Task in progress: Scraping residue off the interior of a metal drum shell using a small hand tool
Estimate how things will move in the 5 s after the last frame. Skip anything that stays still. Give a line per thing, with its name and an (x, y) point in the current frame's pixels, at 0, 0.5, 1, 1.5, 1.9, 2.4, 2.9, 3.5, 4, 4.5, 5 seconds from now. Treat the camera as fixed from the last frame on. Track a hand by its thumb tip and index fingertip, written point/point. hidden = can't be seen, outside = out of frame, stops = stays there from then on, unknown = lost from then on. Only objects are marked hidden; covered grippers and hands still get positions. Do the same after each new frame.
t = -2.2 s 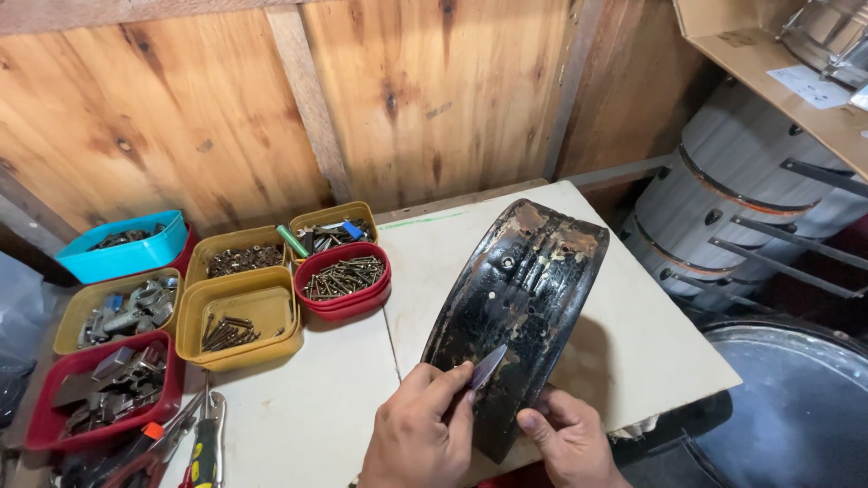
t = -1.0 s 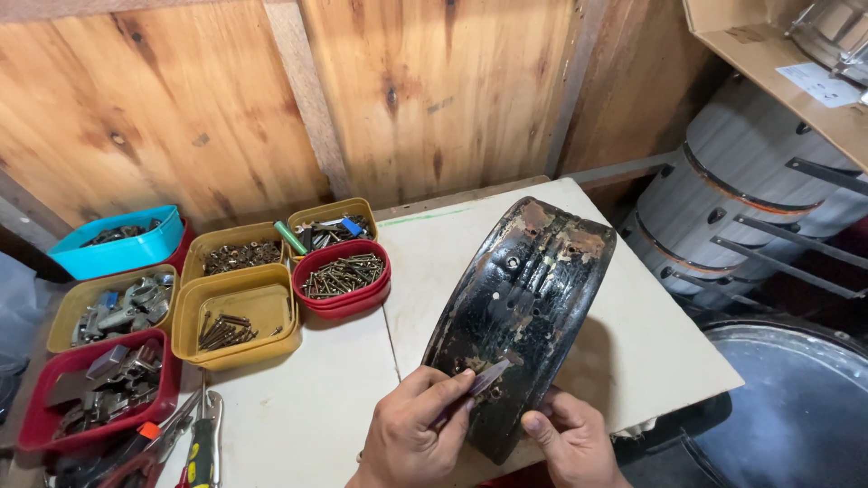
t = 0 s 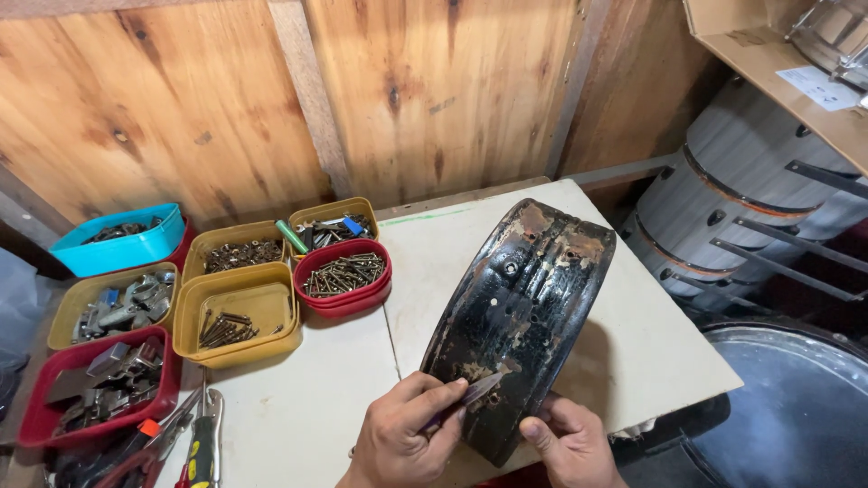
black metal drum shell: (518, 317) (522, 319) (520, 319) (523, 318) (518, 329) (525, 335) (523, 339) (519, 338) (520, 339) (512, 341) (513, 341)
small knife with striped handle: (479, 390) (451, 362) (469, 383) (446, 366) (510, 401) (460, 340) (495, 385) (495, 404) (504, 405) (510, 409) (469, 397)
left hand: (464, 412)/(467, 383) (439, 386)/(435, 357) (456, 403)/(453, 377) (440, 389)/(435, 361) (483, 426)/(492, 389) (447, 381)/(446, 336) (474, 413)/(481, 376) (477, 430)/(480, 397) (480, 424)/(485, 392) (486, 427)/(489, 394) (453, 418)/(459, 398)
right hand: (524, 421)/(512, 394) (526, 419)/(515, 391) (527, 419)/(516, 392) (532, 407)/(519, 393) (573, 364)/(545, 344) (571, 379)/(548, 351) (566, 388)/(543, 370) (566, 385)/(542, 365) (564, 393)/(540, 372) (546, 422)/(530, 400) (531, 426)/(515, 401)

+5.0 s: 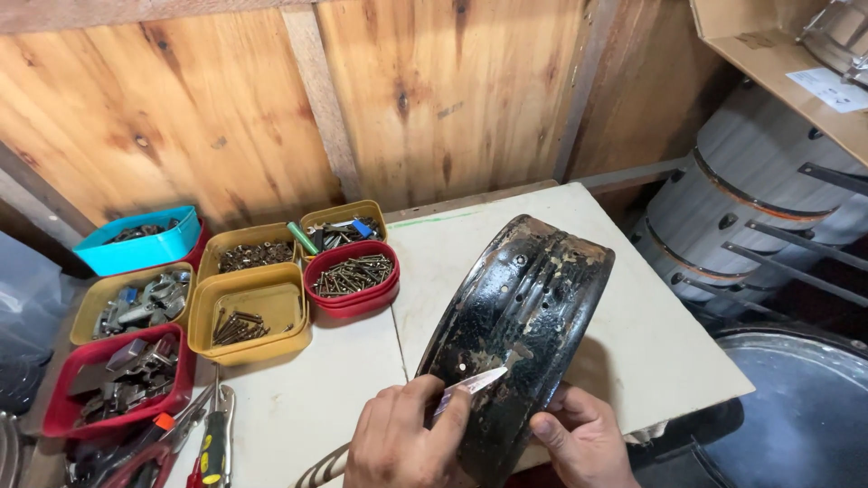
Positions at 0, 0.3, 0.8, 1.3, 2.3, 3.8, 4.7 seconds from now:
small knife with striped handle: (475, 385) (465, 377) (460, 381) (468, 351) (461, 389) (460, 383) (466, 372)
left hand: (459, 405)/(465, 387) (445, 386)/(455, 386) (448, 410)/(450, 388) (437, 390)/(457, 358) (449, 414)/(449, 400) (447, 408)/(451, 382) (453, 393)/(458, 372)
right hand: (536, 419)/(522, 396) (526, 421)/(516, 401) (519, 426)/(507, 404) (513, 429)/(503, 405) (575, 362)/(557, 335) (541, 411)/(529, 392) (544, 411)/(532, 393)

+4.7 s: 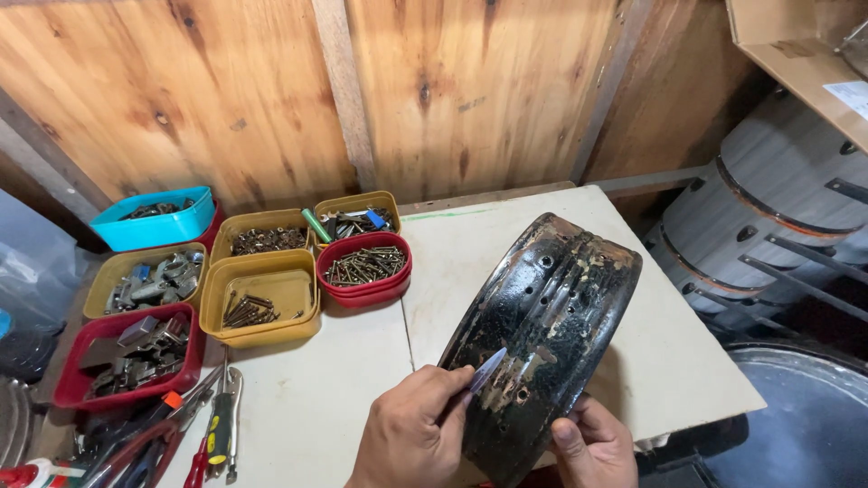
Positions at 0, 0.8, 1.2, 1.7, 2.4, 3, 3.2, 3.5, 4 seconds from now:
black metal drum shell: (541, 336) (550, 328) (563, 296) (569, 284) stops
small knife with striped handle: (483, 373) (479, 401) (413, 409) (403, 463) (476, 397) (488, 378) (492, 340) stops
left hand: (469, 394)/(475, 372) (442, 421)/(469, 399) (395, 422)/(408, 417) (371, 472)/(400, 470) (464, 413)/(469, 403) (477, 394)/(481, 375) (475, 360)/(479, 340) (483, 352)/(485, 332) (483, 356)/(486, 339)
right hand: (557, 416)/(545, 397) (581, 394)/(581, 373) (579, 388)/(589, 375) (578, 381)/(589, 371) (572, 382)/(571, 388) (570, 387)/(566, 375) (566, 388)/(561, 374) stops

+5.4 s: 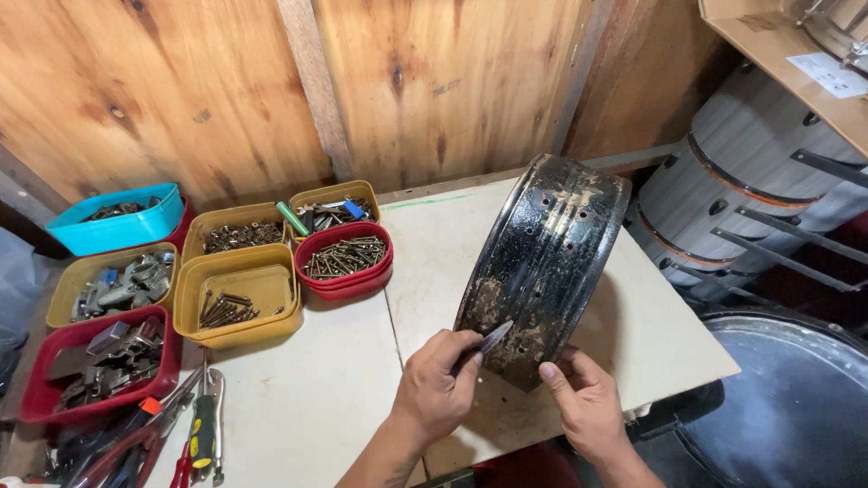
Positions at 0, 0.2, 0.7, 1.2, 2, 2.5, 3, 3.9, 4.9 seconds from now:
small knife with striped handle: (490, 340) (475, 318) (476, 313) (476, 306) (472, 301) (470, 318) (476, 308) (475, 309) (490, 331)
left hand: (475, 356)/(480, 341) (462, 338)/(469, 324) (463, 332)/(466, 316) (462, 327)/(464, 307) (460, 328)/(461, 308) (460, 339)/(468, 329) (468, 334)/(477, 315) (459, 325)/(466, 305) (472, 345)/(476, 323)
right hand: (545, 365)/(538, 348) (545, 366)/(539, 350) (543, 367)/(539, 356) (542, 368)/(538, 359) (540, 371)/(535, 351) (536, 376)/(532, 365) (541, 370)/(534, 354) (536, 373)/(532, 358) (592, 325)/(574, 313)

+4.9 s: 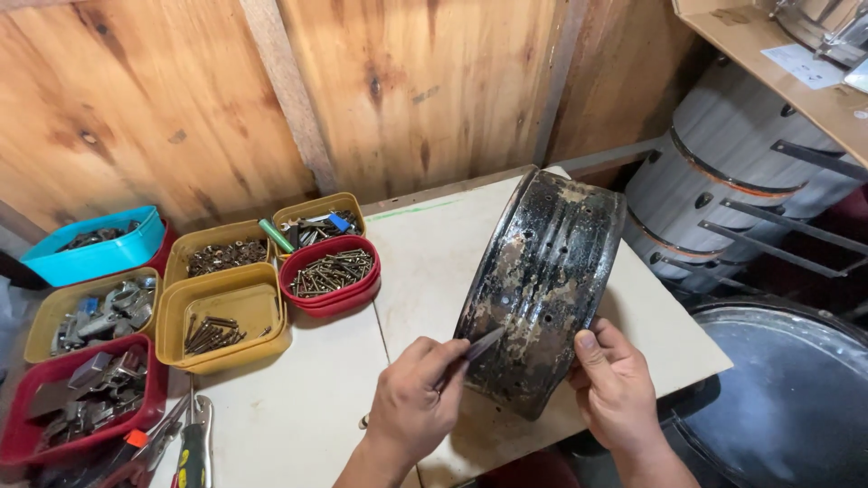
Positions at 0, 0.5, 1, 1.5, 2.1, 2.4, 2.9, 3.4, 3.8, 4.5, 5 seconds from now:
small knife with striped handle: (479, 347) (494, 344) (500, 355) (492, 361) (489, 362) (496, 361) (473, 347) (473, 352) (473, 346) (487, 342) (480, 328)
left hand: (461, 362)/(464, 340) (482, 370)/(482, 347) (487, 381)/(491, 360) (483, 387)/(485, 367) (480, 391)/(480, 369) (488, 390)/(490, 371) (451, 370)/(463, 350) (453, 371)/(461, 355) (451, 363)/(456, 346) (461, 356)/(472, 339) (463, 351)/(467, 328)
right hand: (582, 333)/(564, 321) (580, 340)/(564, 346) (580, 339)/(563, 345) (577, 346)/(562, 358) (573, 353)/(556, 359) (570, 353)/(561, 371) (578, 350)/(559, 350) (585, 320)/(570, 305) (550, 366)/(557, 384) (554, 369)/(552, 376) (573, 360)/(555, 352)

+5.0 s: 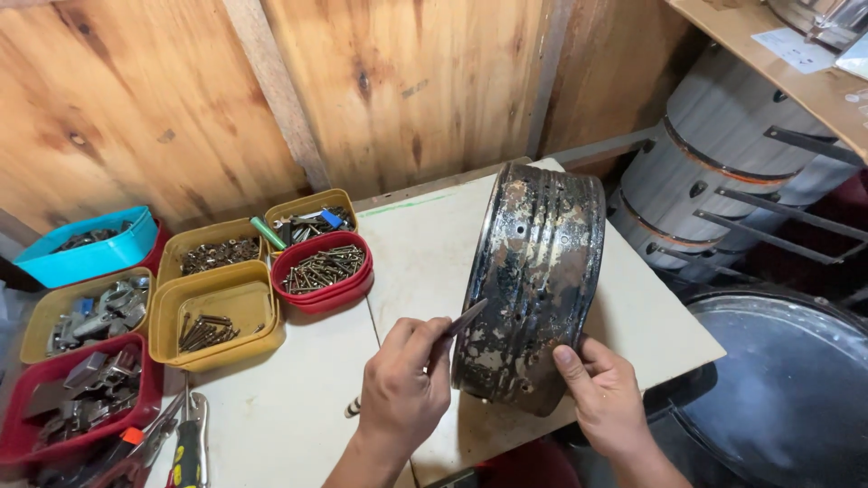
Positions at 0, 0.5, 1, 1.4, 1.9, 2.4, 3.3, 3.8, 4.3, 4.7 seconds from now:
small knife with striped handle: (464, 320) (468, 349) (519, 392) (466, 354) (465, 342) (481, 360) (468, 339) (477, 345) (471, 351) (479, 357)
left hand: (447, 343)/(450, 321) (461, 376)/(463, 356) (501, 412)/(505, 394) (446, 379)/(455, 359) (453, 366)/(463, 343) (468, 373)/(467, 348) (452, 359)/(459, 336) (467, 368)/(468, 344) (458, 373)/(459, 351) (469, 379)/(470, 361)
right hand: (560, 351)/(543, 343) (555, 355)/(538, 353) (556, 358)/(539, 358) (561, 351)/(542, 337) (550, 358)/(540, 341) (539, 353)/(525, 341) (534, 357)/(523, 349) (534, 357)/(524, 349) (539, 352)/(524, 342) (538, 352)/(524, 340)

